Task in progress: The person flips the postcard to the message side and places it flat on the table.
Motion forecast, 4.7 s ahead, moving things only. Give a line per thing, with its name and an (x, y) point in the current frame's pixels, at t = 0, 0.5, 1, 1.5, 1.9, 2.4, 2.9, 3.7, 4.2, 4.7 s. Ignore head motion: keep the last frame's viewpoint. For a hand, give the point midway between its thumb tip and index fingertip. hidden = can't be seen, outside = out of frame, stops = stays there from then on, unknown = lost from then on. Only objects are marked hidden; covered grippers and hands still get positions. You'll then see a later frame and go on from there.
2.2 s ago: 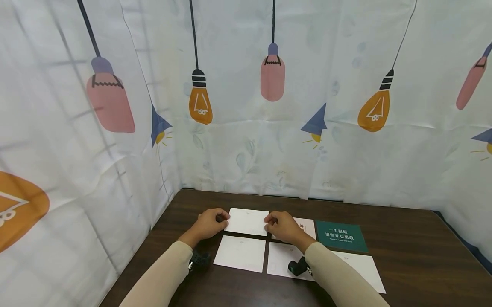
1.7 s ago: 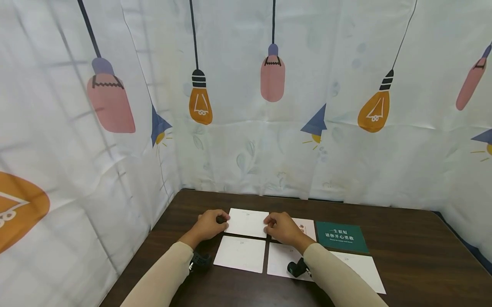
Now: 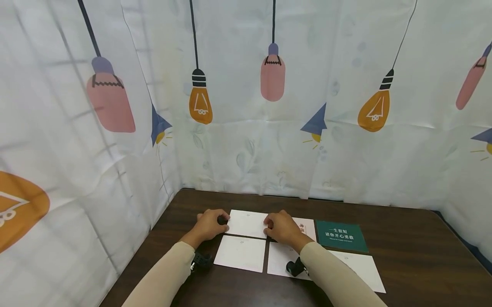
left hand: (221, 226) (221, 225) (223, 222) (229, 222) (235, 221) (243, 223) (248, 224) (256, 225) (262, 225) (263, 226)
right hand: (257, 231) (257, 231) (260, 230) (264, 230) (268, 229) (275, 228) (280, 228) (291, 229) (298, 229) (303, 228)

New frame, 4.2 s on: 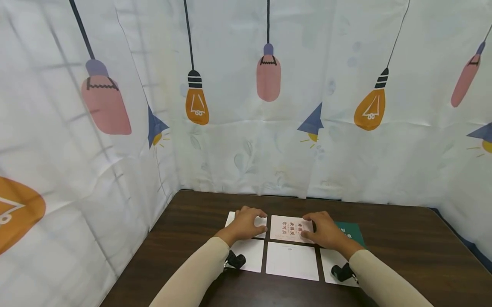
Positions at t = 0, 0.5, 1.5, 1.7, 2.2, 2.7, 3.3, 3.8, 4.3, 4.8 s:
right hand: (296, 229) (301, 228) (303, 231) (302, 231) (302, 231) (302, 231) (303, 230) (305, 227) (307, 223) (309, 221)

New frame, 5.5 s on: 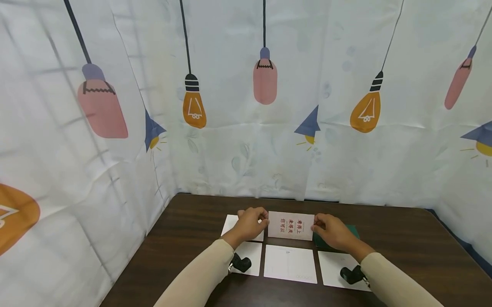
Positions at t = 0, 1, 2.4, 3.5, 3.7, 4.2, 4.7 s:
left hand: (261, 223) (262, 222) (261, 223) (262, 227) (262, 229) (262, 232) (262, 234)
right hand: (307, 231) (306, 230) (306, 230) (302, 231) (301, 233) (301, 237) (300, 239)

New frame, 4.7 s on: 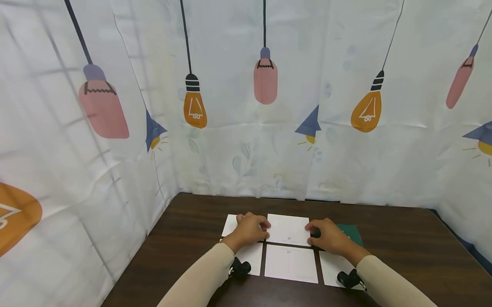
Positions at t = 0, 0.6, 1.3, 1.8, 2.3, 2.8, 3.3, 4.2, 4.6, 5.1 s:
left hand: (262, 234) (263, 235) (264, 234) (272, 235) (282, 237) (290, 237) (295, 236) (303, 234) (305, 234) (310, 234)
right hand: (301, 239) (301, 240) (301, 240) (308, 237) (318, 236) (325, 236) (333, 235) (343, 237) (346, 236) (348, 237)

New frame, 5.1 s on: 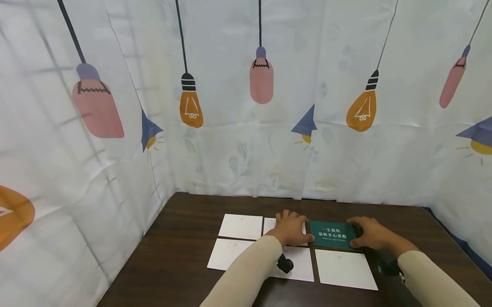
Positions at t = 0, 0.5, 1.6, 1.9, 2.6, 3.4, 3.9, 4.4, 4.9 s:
green postcard with white text and white back: (334, 235) (334, 235) (334, 234) (334, 233) (336, 230) (336, 227) stops
left hand: (306, 233) (308, 233) (307, 233) (308, 231) (307, 222) stops
right hand: (344, 236) (344, 236) (345, 234) (346, 230) (351, 225) (354, 229) (356, 229) (351, 229) (351, 229)

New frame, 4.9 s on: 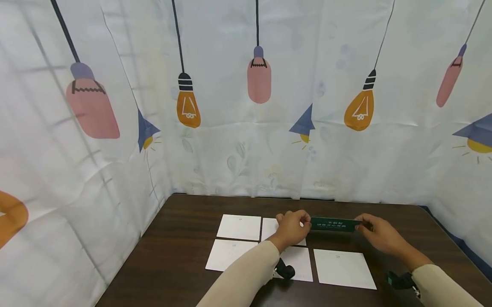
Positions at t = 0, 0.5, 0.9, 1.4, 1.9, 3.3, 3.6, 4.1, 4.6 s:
green postcard with white text and white back: (334, 224) (336, 225) (337, 227) (336, 229) (335, 230) (334, 234) stops
left hand: (304, 225) (305, 227) (305, 228) (307, 229) (308, 234) (309, 240) (309, 240) (308, 234) (296, 226)
right hand: (349, 228) (351, 232) (353, 233) (352, 234) (349, 236) (348, 243) (347, 245) (350, 236) (351, 233)

